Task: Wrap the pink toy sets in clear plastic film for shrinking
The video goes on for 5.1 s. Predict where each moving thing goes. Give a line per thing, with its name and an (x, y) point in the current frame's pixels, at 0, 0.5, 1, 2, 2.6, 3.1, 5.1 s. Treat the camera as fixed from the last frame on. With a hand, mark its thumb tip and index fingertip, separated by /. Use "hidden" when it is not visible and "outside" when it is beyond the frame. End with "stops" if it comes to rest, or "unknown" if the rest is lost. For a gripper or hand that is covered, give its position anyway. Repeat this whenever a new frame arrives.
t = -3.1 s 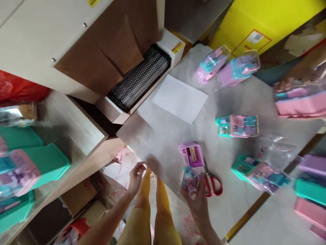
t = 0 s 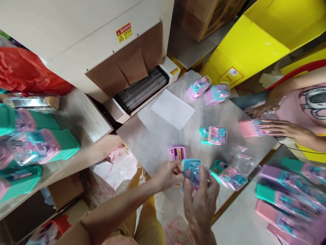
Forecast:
teal toy set tray: (192, 172) (191, 170) (194, 169) (183, 169) (183, 167) (170, 153) (172, 159)
clear plastic lid: (196, 175) (195, 172) (197, 171) (186, 170) (185, 169) (172, 155) (174, 158)
left hand: (183, 178)/(183, 176) (194, 182)/(188, 173) (188, 178)/(186, 173) (182, 159)/(186, 156) (176, 168)/(185, 166) (160, 149)/(168, 154) (170, 148)/(171, 146)
right hand: (186, 178)/(201, 165) (190, 175)/(203, 163) (190, 174)/(205, 161) (175, 175)/(190, 155) (173, 173)/(190, 154) (189, 169)/(193, 161) (190, 184)/(193, 181)

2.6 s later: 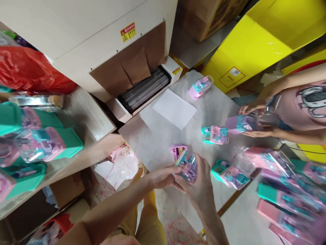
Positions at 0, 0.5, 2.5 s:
teal toy set tray: (187, 165) (174, 151) (175, 157)
clear plastic lid: (189, 167) (176, 153) (177, 157)
red-handled scissors: (190, 180) (190, 180) (201, 186)
left hand: (181, 166)/(189, 164) (164, 148)/(172, 153) (173, 147)/(174, 144)
right hand: (177, 171)/(194, 152) (193, 167)/(196, 159) (193, 183)/(195, 180)

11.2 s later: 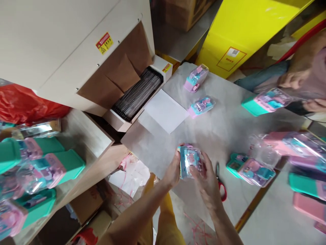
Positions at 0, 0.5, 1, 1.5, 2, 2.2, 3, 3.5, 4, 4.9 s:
teal toy set tray: (188, 162) (189, 161) (191, 160) (194, 160) (197, 162) (194, 161) (188, 159) (190, 157) stops
clear plastic lid: (193, 163) (206, 166) (202, 164) (204, 163) (209, 164) (215, 165) (204, 159) (205, 157) (206, 155) (206, 153)
small purple toy piece: hidden hidden hidden hidden hidden (207, 170) (204, 164) (204, 161) (205, 160) (202, 157)
round teal toy piece: hidden (195, 160) hidden hidden hidden (199, 159) (182, 141) (181, 128) stops
left hand: (176, 150)/(185, 145) (189, 154)/(193, 162) (195, 164)/(194, 172) (195, 165)/(198, 169) (195, 164)/(201, 165) (191, 161)/(190, 151) (187, 165)/(183, 150) (190, 169)/(185, 146) (192, 169)/(188, 146) (192, 167)/(187, 146)
right hand: (192, 164)/(199, 151) (207, 167)/(216, 155) (197, 168)/(212, 153) (197, 167)/(214, 152) (205, 166)/(216, 153) (218, 166)/(219, 153) (209, 161)/(206, 152) (210, 156)/(207, 148) (212, 155)/(208, 149) (201, 160)/(203, 156)

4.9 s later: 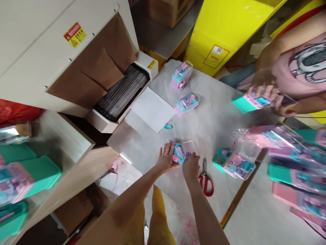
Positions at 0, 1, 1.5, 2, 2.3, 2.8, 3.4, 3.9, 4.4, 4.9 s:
small purple toy piece: (189, 154) (174, 165) (178, 166) (183, 165) (181, 162) (176, 160) hidden hidden hidden hidden
small pink toy piece: (176, 159) (175, 158) (175, 158) (174, 158) (171, 156) (169, 153) (172, 157) (173, 162) (184, 161) (180, 156)
left hand: (180, 165)/(174, 144) (179, 167)/(177, 165) (181, 169)/(178, 168) (173, 165)/(175, 155) (175, 157)/(175, 154) (172, 152)/(171, 153) (174, 155)/(174, 157) (174, 165)/(177, 161) (174, 169)/(179, 165) (167, 149)/(173, 148)
right hand: (188, 158)/(190, 154) (176, 171)/(175, 168) (178, 169)/(178, 164) (182, 165)/(184, 162) (180, 163)/(181, 162) (175, 163)/(174, 160) (175, 163)/(173, 161) (174, 164)/(169, 168) (186, 157)/(183, 162) (183, 159)/(180, 160)

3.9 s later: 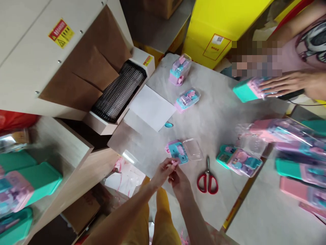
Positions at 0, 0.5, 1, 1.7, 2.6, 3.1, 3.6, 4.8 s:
small pink toy piece: (175, 163) (186, 160) (182, 154) (182, 153) (181, 152) (181, 151) (184, 153) (181, 155)
left hand: (175, 165)/(179, 161) (176, 169)/(181, 164) (168, 149)/(174, 147) (171, 154)/(174, 154) (171, 151)/(174, 146) (170, 151)/(174, 145) (172, 152)/(174, 145) (168, 143)/(172, 146)
right hand: (176, 165)/(171, 168) (188, 156)/(186, 161) (185, 158)/(182, 159) (176, 163)/(174, 158) (175, 159)/(171, 154) (175, 158)/(170, 154) (180, 150)/(181, 155) (201, 148)/(197, 148)

